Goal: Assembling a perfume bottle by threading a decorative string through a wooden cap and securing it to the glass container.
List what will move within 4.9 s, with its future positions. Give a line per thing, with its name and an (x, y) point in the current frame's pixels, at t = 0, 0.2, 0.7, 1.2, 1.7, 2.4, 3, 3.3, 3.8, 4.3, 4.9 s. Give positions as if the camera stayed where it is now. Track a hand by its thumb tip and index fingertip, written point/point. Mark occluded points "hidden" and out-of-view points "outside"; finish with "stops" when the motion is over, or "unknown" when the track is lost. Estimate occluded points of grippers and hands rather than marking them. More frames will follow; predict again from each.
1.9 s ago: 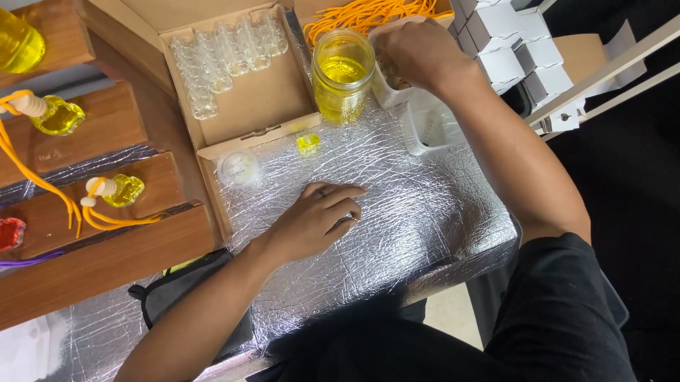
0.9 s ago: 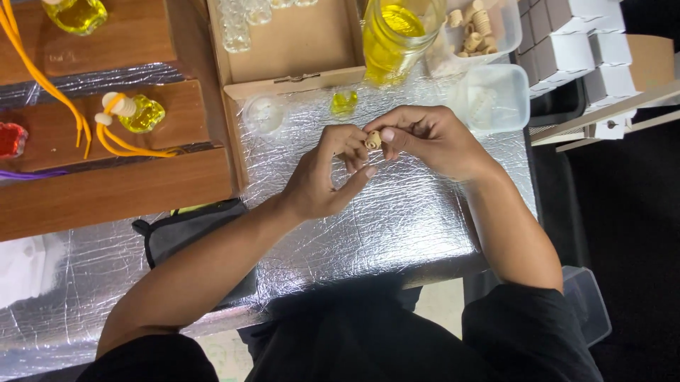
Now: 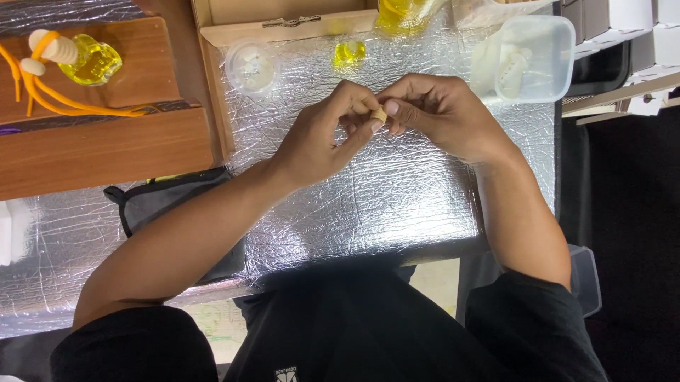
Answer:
ribbed wooden cap: (378, 116) (378, 115) (379, 117) (382, 114) (377, 101) (381, 125) (376, 133) (377, 126) (374, 131) (368, 117) (362, 102)
orange string: hidden hidden hidden hidden hidden hidden hidden hidden outside (408, 77) (387, 195)
left hand: (374, 122)/(376, 112) (373, 126)/(375, 107) (373, 126)/(375, 110) (374, 132)/(378, 108) (373, 118)/(375, 99) (382, 138)/(386, 119) (378, 143)/(392, 132) (380, 141)/(392, 131) (373, 144)/(389, 137) (371, 128)/(386, 118) (364, 111)/(373, 90)
right hand: (384, 106)/(375, 108) (388, 109)/(374, 104) (387, 111)/(375, 108) (391, 108)/(388, 112) (389, 101)/(377, 119) (528, 23)/(508, 30) outside outside outside (424, 107)/(416, 101) (440, 154)/(441, 144)

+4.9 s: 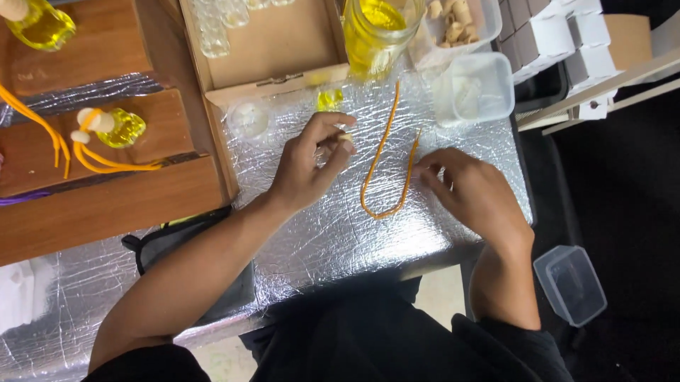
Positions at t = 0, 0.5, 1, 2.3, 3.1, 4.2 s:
ribbed wooden cap: (344, 138) (351, 139) (340, 131) (351, 142) (347, 136) (331, 126)
orange string: (377, 215) (378, 214) (361, 197) (359, 187) (366, 207) (363, 188)
small wooden bead: hidden hidden hidden hidden (352, 123) (340, 91)
left hand: (347, 145)/(352, 127) (343, 137)/(359, 128) (336, 132)/(347, 128) (342, 136)/(359, 133) (343, 134)/(354, 130) (331, 132)/(334, 120)
right hand: (417, 174)/(418, 165) (406, 155)/(411, 150) (372, 128)/(364, 113) (362, 132)/(357, 132) (366, 129)/(359, 133) (366, 117)/(364, 117)

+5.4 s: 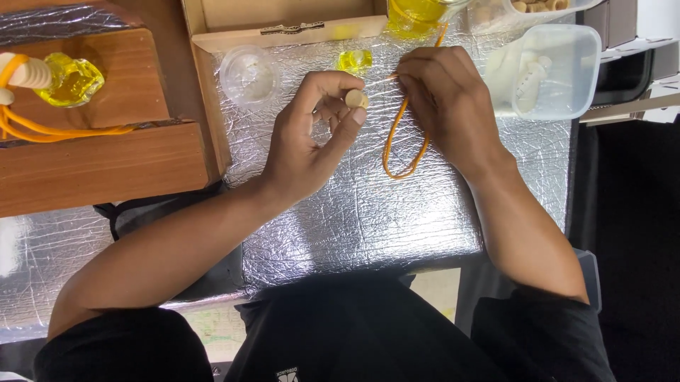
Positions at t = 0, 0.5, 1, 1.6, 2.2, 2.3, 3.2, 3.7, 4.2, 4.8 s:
ribbed wooden cap: (356, 101) (361, 102) (367, 108) (370, 117) (370, 125) (370, 126) (375, 106) (371, 106) (370, 119) (377, 113)
orange string: (395, 176) (395, 178) (397, 178) (406, 186) (412, 189) (412, 189) (407, 187) (408, 187) (415, 190) (408, 186)
left hand: (360, 114)/(358, 92) (354, 112)/(372, 86) (367, 123)/(369, 97) (378, 132)/(367, 103) (383, 142)/(370, 115) (383, 144)/(373, 116) (368, 118)/(361, 102) (361, 112)/(356, 108) (359, 122)/(353, 119) (356, 124)/(349, 114)
right hand: (399, 78)/(399, 70) (410, 89)/(409, 88) (390, 115)/(394, 106) (384, 117)/(382, 111) (382, 120)/(374, 114) (381, 120)/(371, 115) (390, 113)/(387, 104) (379, 127)/(386, 98) (373, 130)/(372, 106) (376, 124)/(380, 100)

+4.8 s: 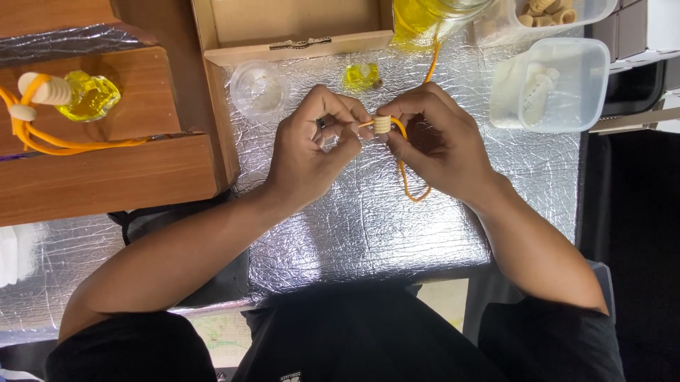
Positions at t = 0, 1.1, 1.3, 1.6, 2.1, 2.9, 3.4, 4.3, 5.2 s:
ribbed wooden cap: (382, 124) (387, 121) (388, 118) (397, 110) (406, 102) (417, 96) (415, 97) (413, 98) (424, 89)
orange string: (412, 196) (413, 191) (414, 191) (420, 177) (424, 109) (442, 106) (446, 104) (444, 103) (422, 146)
left hand: (362, 134)/(354, 125) (372, 124)/(375, 114) (373, 121)/(378, 110) (370, 129)/(383, 106) (370, 144)/(389, 98) (371, 164)/(399, 95) (369, 180)/(403, 96) (366, 197)/(396, 101) (389, 220)/(391, 199)
right hand: (381, 135)/(385, 111) (390, 128)/(387, 107) (391, 127)/(389, 103) (398, 119)/(400, 95) (406, 108)/(411, 86) (414, 103)/(423, 76) (413, 105)/(421, 77) (410, 105)/(419, 78) (415, 102)/(424, 78)

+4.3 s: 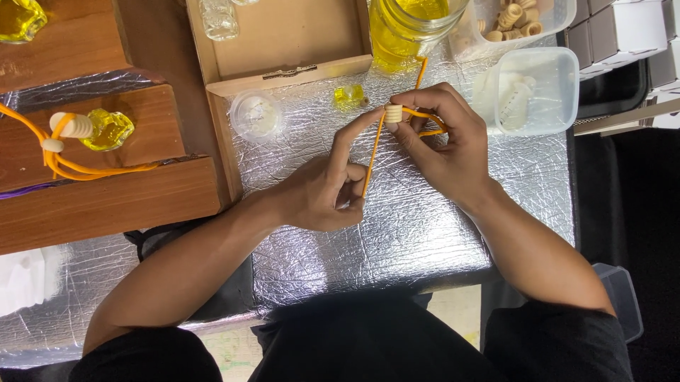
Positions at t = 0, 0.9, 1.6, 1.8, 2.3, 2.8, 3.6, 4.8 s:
ribbed wooden cap: (393, 114) (403, 105) (400, 100) (382, 120) (378, 128) (382, 123) (392, 113) (398, 108)
orange string: (422, 116) (405, 156) (393, 171) (387, 174) (388, 177) (399, 165) (404, 153) (414, 109)
left hand: (358, 207)/(378, 117) (380, 228)/(381, 207) (379, 257)/(384, 253) (357, 177)/(366, 172) (354, 140)/(367, 124) (360, 143)/(371, 117) (363, 156)/(375, 108) (372, 174)/(377, 105)
right hand: (392, 120)/(395, 95) (396, 116)/(402, 95) (391, 113)/(402, 90) (378, 129)/(381, 110) (377, 136)/(374, 117) (381, 129)/(378, 110) (392, 118)/(393, 102) (394, 114)/(399, 97)

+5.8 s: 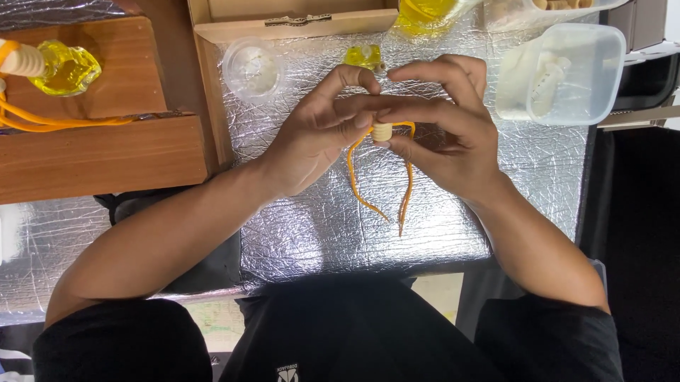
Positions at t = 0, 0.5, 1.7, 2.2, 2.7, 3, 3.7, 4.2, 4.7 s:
ribbed wooden cap: (381, 131) (381, 129) (414, 92) (420, 76) (425, 63) (421, 67) (422, 64) (408, 85) (387, 111)
orange string: (407, 126) (399, 155) (399, 148) (404, 140) (404, 137) (401, 141) (403, 138) (387, 153) (373, 173)
left hand: (370, 122)/(374, 93) (374, 130)/(377, 98) (394, 191)/(398, 188) (389, 213)/(393, 199) (380, 230)/(387, 215) (376, 231)/(384, 221) (380, 228)/(386, 216) (373, 208)/(329, 212) (368, 111)/(374, 92)
right hand: (381, 140)/(382, 114) (387, 136)/(377, 110) (422, 86)/(413, 80) (426, 68)/(418, 64) (433, 58)/(425, 50) (428, 61)/(421, 57) (428, 58)/(421, 56) (412, 77)/(409, 76) (390, 104)/(384, 95)

